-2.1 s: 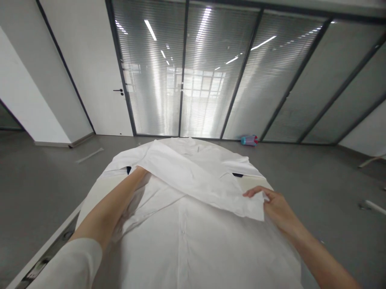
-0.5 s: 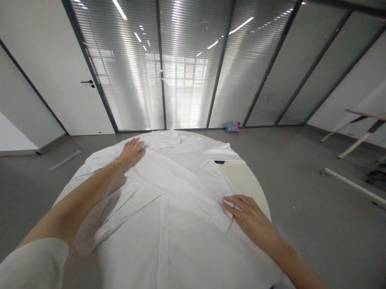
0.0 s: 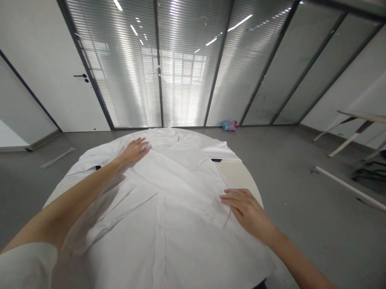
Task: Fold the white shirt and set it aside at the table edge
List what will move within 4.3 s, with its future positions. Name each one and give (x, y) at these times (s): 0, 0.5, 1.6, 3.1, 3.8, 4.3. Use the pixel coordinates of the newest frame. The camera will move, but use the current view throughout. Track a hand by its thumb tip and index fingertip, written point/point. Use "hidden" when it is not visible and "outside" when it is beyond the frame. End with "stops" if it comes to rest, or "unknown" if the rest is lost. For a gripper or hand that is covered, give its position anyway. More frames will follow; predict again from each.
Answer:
left hand: (148, 149)/(149, 144) (156, 159)/(157, 149) (147, 149)/(143, 139) (120, 185)/(120, 173) outside/(207, 280) (246, 283)/(250, 280)
right hand: (229, 202)/(215, 200) (164, 180)/(169, 164) (200, 197)/(194, 183) (170, 191)/(169, 176) (234, 209)/(240, 212) (250, 234)/(255, 235)

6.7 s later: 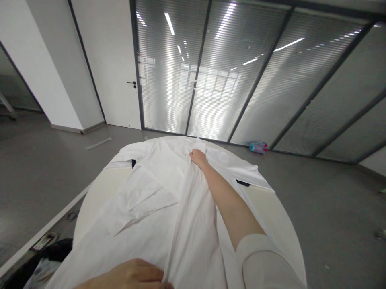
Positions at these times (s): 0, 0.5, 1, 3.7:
right hand: (192, 153)/(192, 154) (192, 153)/(192, 155) (189, 150)/(194, 146) (189, 148)/(196, 142)

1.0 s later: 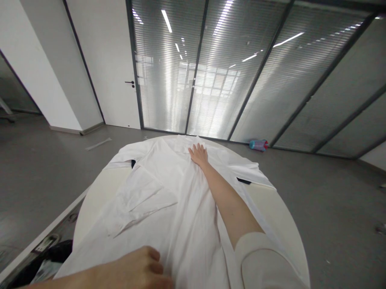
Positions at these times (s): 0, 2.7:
left hand: outside (196, 275)/(197, 275)

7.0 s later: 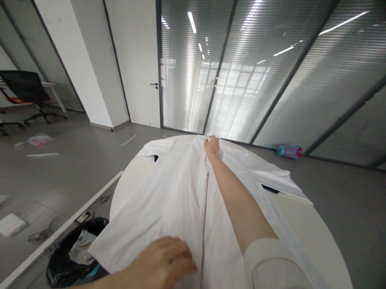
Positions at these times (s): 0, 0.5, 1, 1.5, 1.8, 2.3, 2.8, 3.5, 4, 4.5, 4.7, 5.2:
white long-sleeved shirt: (198, 201) (199, 199) (199, 199) (199, 199) (199, 199) (199, 199) (199, 199) (200, 206) (203, 208) (203, 191) (205, 194) (203, 212)
left hand: outside/(198, 273) (191, 274)/(206, 232) (203, 179)/(202, 165) (210, 172)/(207, 162) (206, 202)/(210, 186) (209, 284)/(214, 233) outside (133, 288)/(153, 288) (131, 288)/outside (182, 184)/(178, 189) (160, 236)/(173, 223) (149, 237)/(183, 238)
right hand: (207, 140)/(209, 138) (187, 149)/(192, 143) (208, 145)/(211, 143) (208, 157)/(207, 155) (205, 192)/(204, 178) (203, 244)/(206, 212) outside outside outside (245, 199)/(241, 206) outside/(248, 257) (251, 287)/(231, 260)

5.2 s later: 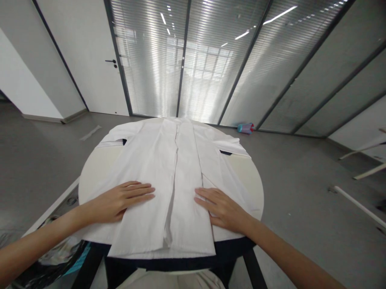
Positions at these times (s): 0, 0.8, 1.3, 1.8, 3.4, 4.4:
white long-sleeved shirt: (172, 175) (172, 180) (172, 179) (173, 179) (173, 160) (174, 159)
left hand: (125, 205)/(156, 196) (137, 238)/(165, 218) (130, 252)/(161, 216) (130, 251)/(160, 215) unknown
right hand: (207, 213)/(194, 200) (192, 276)/(167, 240) (170, 257)/(159, 238) (167, 243)/(159, 239) (196, 178)/(199, 183) (202, 174)/(206, 163)

